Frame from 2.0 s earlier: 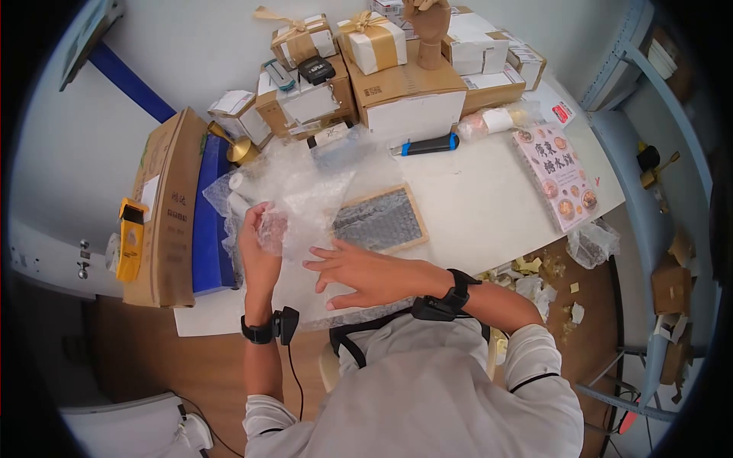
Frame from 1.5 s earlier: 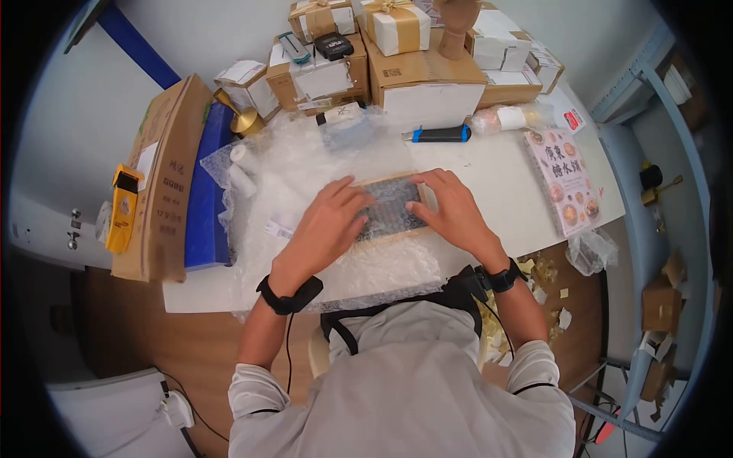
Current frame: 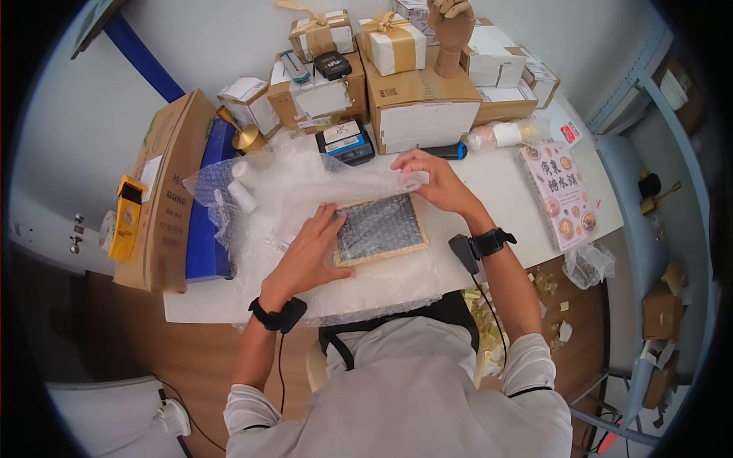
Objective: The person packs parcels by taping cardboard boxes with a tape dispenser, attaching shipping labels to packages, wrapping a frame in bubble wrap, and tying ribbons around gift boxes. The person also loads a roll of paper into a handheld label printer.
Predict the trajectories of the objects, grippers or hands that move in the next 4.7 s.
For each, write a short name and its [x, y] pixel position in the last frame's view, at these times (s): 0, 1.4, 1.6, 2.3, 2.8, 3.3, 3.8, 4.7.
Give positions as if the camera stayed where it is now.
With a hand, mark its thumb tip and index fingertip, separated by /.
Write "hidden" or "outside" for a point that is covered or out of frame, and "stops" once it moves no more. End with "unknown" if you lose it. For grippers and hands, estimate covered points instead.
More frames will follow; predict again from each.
wooden picture frame: [379, 229] [377, 227] [380, 226] [379, 227] [371, 218] [404, 195] [449, 186] [382, 220]
clear bubble wrap sheet: [332, 229] [364, 257] [365, 255] [352, 241] [353, 227] [390, 213] [433, 210] [376, 246]
left hand: [350, 274]/[349, 216] [342, 262]/[349, 245] [359, 263]/[377, 249] [369, 270]/[364, 251] [353, 237]/[349, 229] [365, 231]/[341, 172] [424, 229]/[404, 206] [362, 258]/[357, 251]
right hand: [408, 189]/[400, 179] [431, 270]/[421, 255] [446, 297]/[432, 280] [422, 228]/[429, 224] [396, 221]/[423, 216] [449, 185]/[438, 168] [456, 198]/[462, 166] [387, 247]/[385, 196]

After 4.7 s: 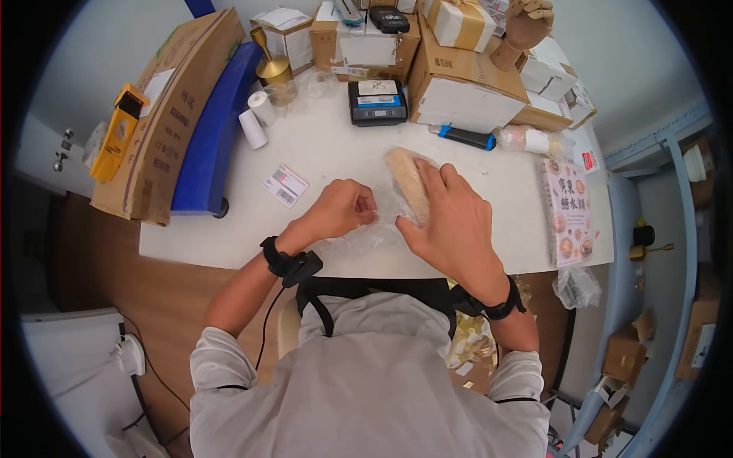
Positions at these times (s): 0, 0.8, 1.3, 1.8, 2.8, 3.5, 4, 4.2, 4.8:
wooden picture frame: [410, 189] [393, 210] [409, 197] [462, 160] [532, 195] stops
clear bubble wrap sheet: [389, 214] [381, 216] [406, 198] [463, 160] [532, 200] [537, 206] stops
white SF courier envelope: [584, 151] [584, 151] [584, 151] [584, 151] [584, 151] [582, 145] [600, 129] [609, 130] [654, 131]
left hand: [373, 223]/[369, 215] [361, 218]/[330, 194] [363, 217]/[350, 192] [424, 199]/[421, 167] [409, 200]/[403, 196] [410, 188]/[397, 189] stops
right hand: [411, 218]/[424, 165] [405, 206]/[431, 178] [429, 207]/[452, 176] [453, 213]/[485, 174] [537, 201]/[548, 196] [591, 156]/[590, 165] [611, 148]/[618, 150] [623, 148]/[628, 152] [668, 169]/[675, 174]

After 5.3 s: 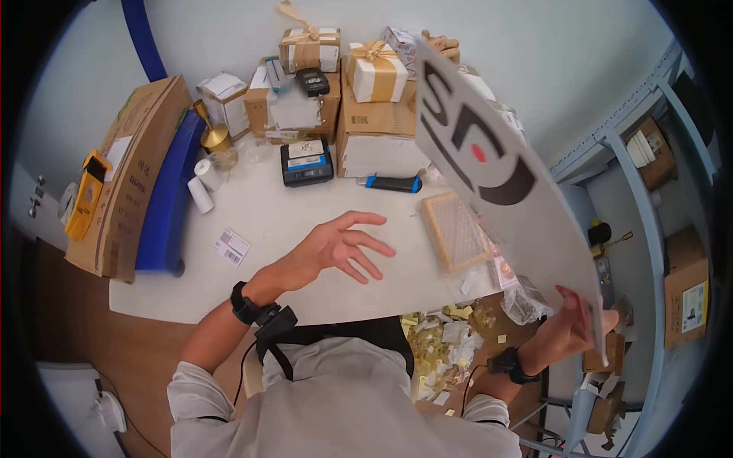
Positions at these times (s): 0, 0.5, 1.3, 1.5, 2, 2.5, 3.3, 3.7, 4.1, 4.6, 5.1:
white SF courier envelope: [510, 195] [304, 271] [307, 268] [311, 267] [312, 265] [338, 251] [332, 249] [334, 247] [336, 246] [358, 233] [354, 263]
left hand: [353, 246]/[380, 232] [298, 239]/[316, 214] [386, 237]/[382, 199] [393, 240]/[391, 207] [398, 240]/[397, 215] [337, 237]/[331, 179] [290, 231]/[287, 208] [289, 225]/[290, 213] [284, 221]/[287, 211] [320, 193]/[317, 160] [387, 199]/[384, 188]
right hand: [564, 304]/[579, 294] [366, 274]/[383, 225] [407, 227]/[408, 216] [412, 232]/[411, 221] [417, 234]/[414, 225] [443, 225]/[443, 216] [416, 233]/[425, 214] [422, 231]/[429, 215] [427, 231]/[434, 213] [415, 203]/[415, 184] [400, 213]/[388, 199]

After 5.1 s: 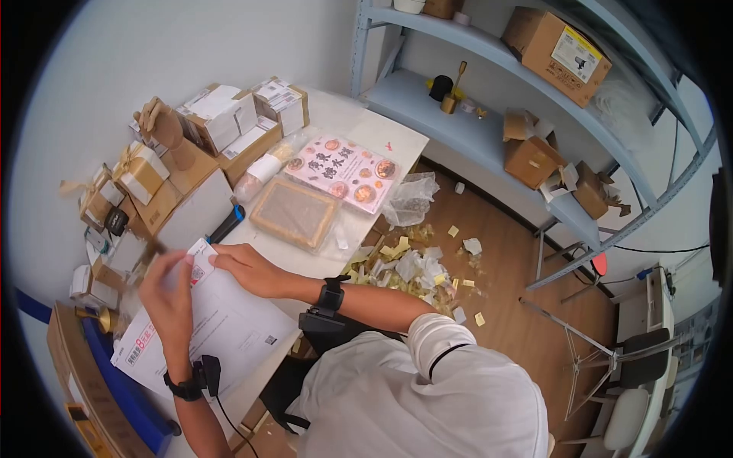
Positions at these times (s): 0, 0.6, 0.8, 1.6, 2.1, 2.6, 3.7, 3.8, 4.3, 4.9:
white SF courier envelope: [210, 324] [213, 322] [214, 329] [234, 332] [237, 335] [230, 337] [224, 340] [222, 340] [216, 342] [213, 341]
left hand: [187, 262]/[182, 256] [201, 300]/[175, 274] [200, 303]/[177, 289] [225, 306]/[195, 294] [221, 295]/[201, 274] [214, 294]/[205, 273] [220, 293]/[209, 291] [213, 292]/[206, 292] [202, 292]/[205, 302] [205, 289]/[199, 290]
right hand: [209, 259]/[200, 256] [216, 256]/[211, 257] [214, 271]/[206, 263] [218, 273]/[211, 269] [218, 262]/[217, 271] [223, 262]/[223, 273] [222, 268]/[227, 280] [220, 276]/[227, 285] [219, 281]/[224, 291] [219, 276]/[221, 288]

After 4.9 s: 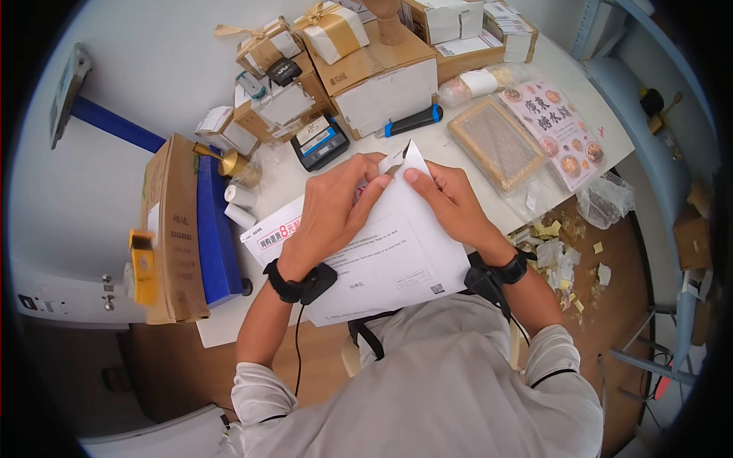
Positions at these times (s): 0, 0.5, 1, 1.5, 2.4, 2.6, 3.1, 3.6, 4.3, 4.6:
white SF courier envelope: [361, 238] [357, 240] [356, 245] [372, 220] stops
left hand: [386, 179]/[375, 176] [376, 193]/[363, 187] [377, 191]/[368, 178] [302, 182]/[268, 155] [314, 207]/[311, 195] [315, 206]/[314, 196] [309, 210]/[311, 197] stops
right hand: [408, 173]/[398, 184] [416, 161]/[404, 167] [406, 171]/[407, 166] [425, 152]/[424, 150] [439, 147]/[433, 149] [433, 157]/[430, 159] stops

